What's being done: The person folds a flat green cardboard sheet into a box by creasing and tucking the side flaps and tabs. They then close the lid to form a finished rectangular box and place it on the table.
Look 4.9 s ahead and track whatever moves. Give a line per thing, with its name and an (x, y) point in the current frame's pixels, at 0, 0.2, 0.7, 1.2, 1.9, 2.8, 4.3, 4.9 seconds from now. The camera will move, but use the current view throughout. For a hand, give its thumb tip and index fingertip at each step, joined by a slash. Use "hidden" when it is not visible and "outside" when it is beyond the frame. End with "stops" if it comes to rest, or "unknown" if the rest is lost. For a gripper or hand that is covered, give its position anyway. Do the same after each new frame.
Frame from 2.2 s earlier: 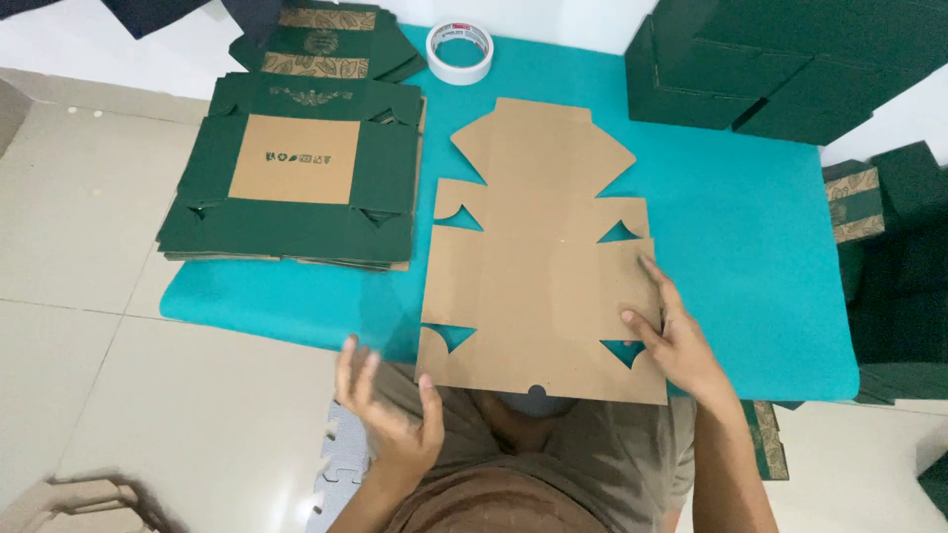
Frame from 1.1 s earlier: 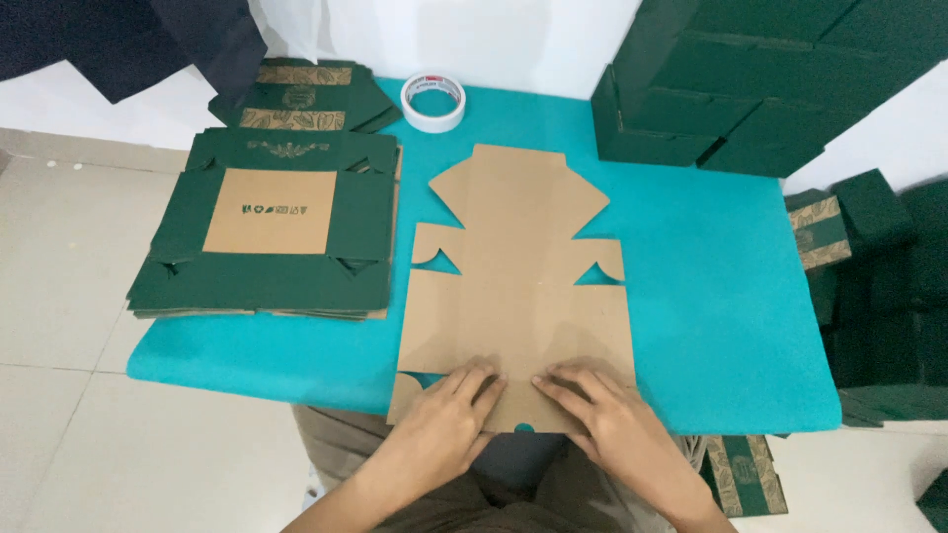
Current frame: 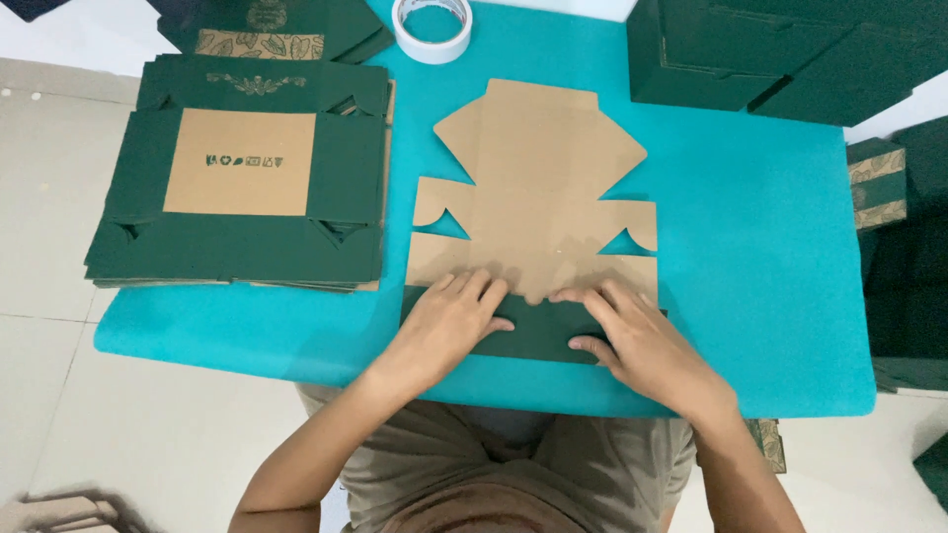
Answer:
left hand: (509, 328)/(502, 289) (507, 323)/(495, 284) (507, 389)/(511, 317) (504, 386)/(514, 320) (502, 418)/(499, 327) (489, 224)/(486, 202) (519, 315)/(525, 246) (540, 242)/(547, 196)
right hand: (566, 342)/(554, 297) (570, 340)/(557, 307) (532, 398)/(556, 316) (528, 420)/(540, 349) (536, 421)/(551, 341) (608, 245)/(597, 223) (568, 269)/(573, 220) (520, 308)/(560, 271)

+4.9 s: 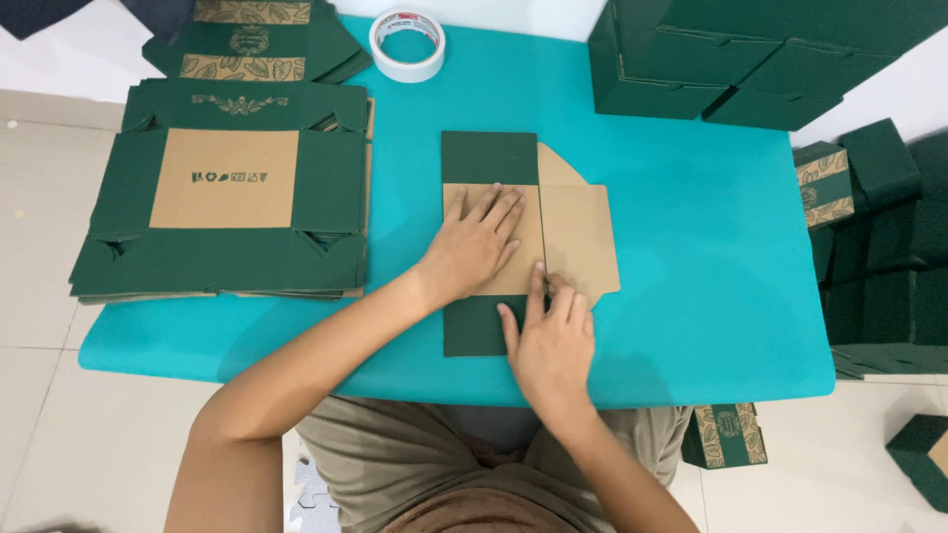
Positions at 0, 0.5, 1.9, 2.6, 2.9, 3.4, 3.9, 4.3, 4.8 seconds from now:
left hand: (517, 244)/(522, 201) (533, 266)/(528, 202) (533, 268)/(528, 201) (531, 285)/(561, 274) (538, 275)/(549, 271) (530, 271)/(520, 257) (394, 254)/(393, 259) (396, 264)/(415, 252) (548, 307)/(560, 284)
right hand: (501, 306)/(536, 269) (633, 242)/(631, 217) (598, 272)/(585, 230) (583, 319)/(592, 286) (580, 278)/(604, 273) (612, 273)/(606, 248) (654, 274)/(652, 246) (659, 269)/(656, 240) (648, 297)/(628, 277)

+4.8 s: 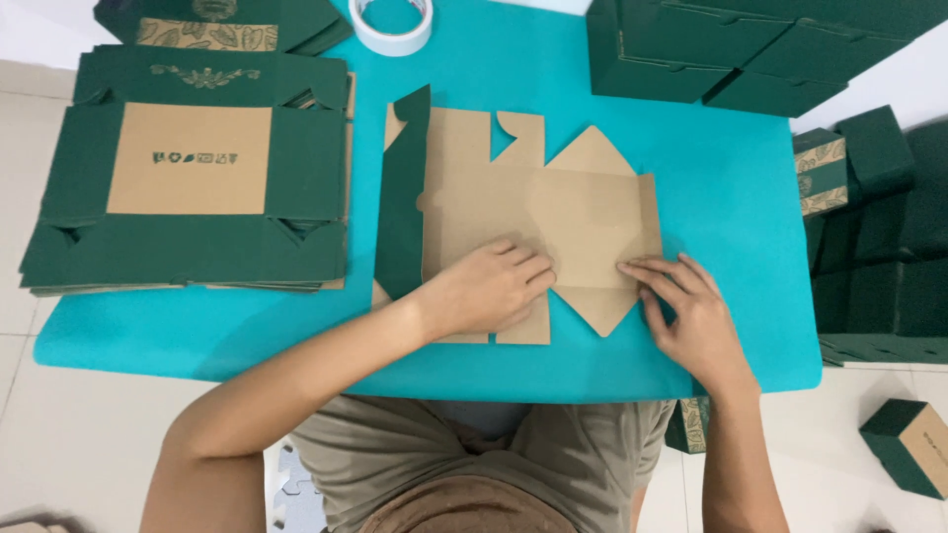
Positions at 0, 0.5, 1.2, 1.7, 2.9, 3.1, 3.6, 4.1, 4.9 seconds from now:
left hand: (537, 301)/(550, 277) (545, 318)/(560, 280) (543, 309)/(555, 279) (524, 339)/(496, 271) (484, 346)/(459, 261) (486, 344)/(460, 260) (502, 353)/(507, 305) (520, 345)/(512, 278) (515, 348)/(508, 280)
right hand: (640, 292)/(620, 271) (635, 276)/(631, 264) (623, 275)/(627, 272) (596, 313)/(610, 278) (572, 323)/(579, 276) (568, 323)/(572, 276) (571, 320)/(555, 280) (564, 324)/(545, 285) (569, 321)/(538, 285)

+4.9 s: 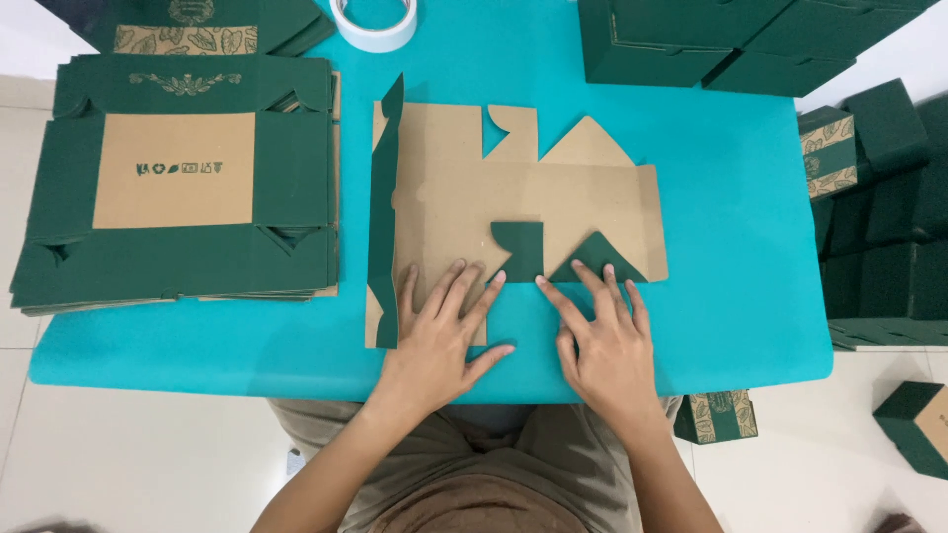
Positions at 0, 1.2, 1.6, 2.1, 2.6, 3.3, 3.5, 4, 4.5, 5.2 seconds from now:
green and brown cardboard box blank: (507, 216) (534, 223) (535, 219) (530, 216) (530, 217) (528, 215) stops
left hand: (513, 350)/(503, 281) (479, 323)/(468, 286) (457, 278)/(441, 255) (452, 261)/(435, 220) (544, 350)/(530, 277) (472, 337)/(463, 284) (460, 347)/(454, 282) (384, 292)/(385, 276) (379, 300)/(399, 270) (431, 330)/(383, 278)
right hand: (567, 321)/(534, 285) (614, 327)/(595, 295) (572, 330)/(542, 293) (558, 327)/(541, 287) (556, 325)/(543, 291) stops

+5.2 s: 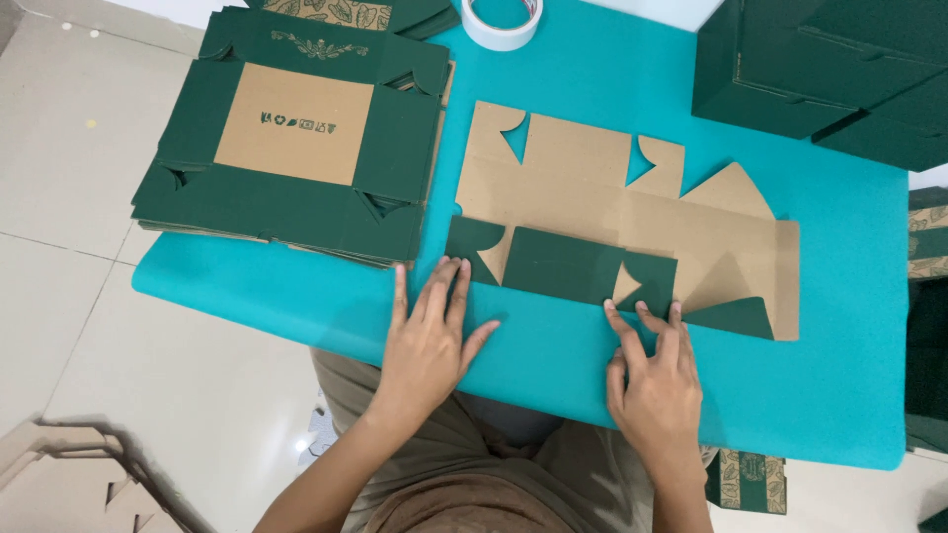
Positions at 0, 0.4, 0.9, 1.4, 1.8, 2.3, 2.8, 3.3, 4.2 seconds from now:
green and brown cardboard box blank: (616, 227) (623, 229) (636, 242) (628, 223) (614, 217) (622, 213) (618, 212) (602, 220) (594, 237)
left hand: (501, 322)/(467, 262) (499, 312)/(465, 259) (523, 251)/(522, 187) (538, 268)/(546, 207) (620, 397)/(610, 330) (567, 337)/(543, 278) (611, 413)/(614, 341) (495, 377)/(519, 364) (407, 251)/(404, 251)
right hand: (627, 351)/(612, 311) (621, 353)/(611, 307) (564, 341)/(558, 292) (624, 361)/(603, 323) (715, 343)/(700, 302) (636, 372)/(627, 326) (686, 284)/(681, 236) (640, 318)/(648, 264) (646, 338)/(650, 293)

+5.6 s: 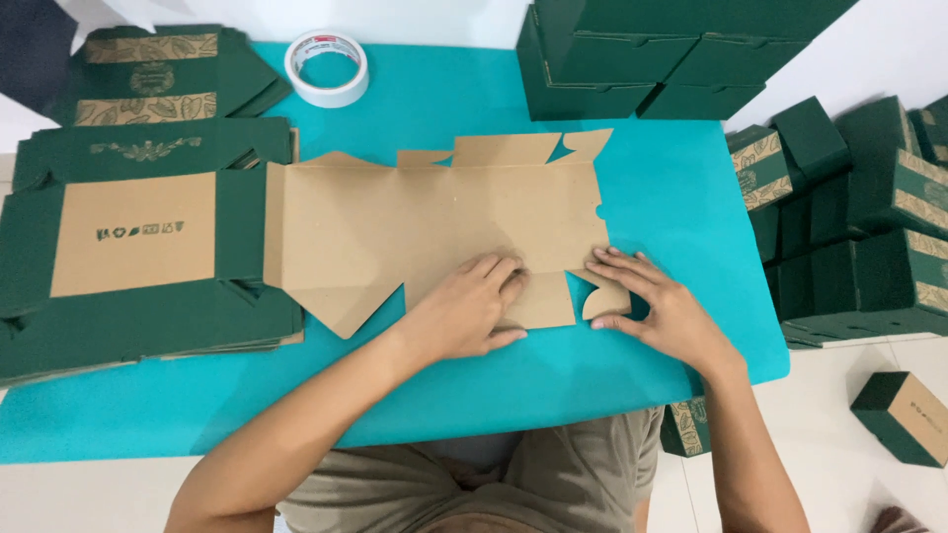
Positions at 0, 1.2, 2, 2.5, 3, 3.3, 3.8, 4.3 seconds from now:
left hand: (522, 336)/(523, 280) (505, 331)/(507, 277) (505, 271)/(498, 243) (490, 252)/(487, 211) (495, 287)/(516, 277) (461, 297)/(480, 281) (440, 353)/(430, 283) (432, 276)/(426, 224)
right hand: (588, 326)/(585, 266) (584, 269)/(588, 266) (596, 286)/(585, 267) (579, 296)/(555, 269) (577, 295)/(558, 272) (570, 300)/(553, 277) (545, 301)/(546, 275) (504, 307)/(464, 282)

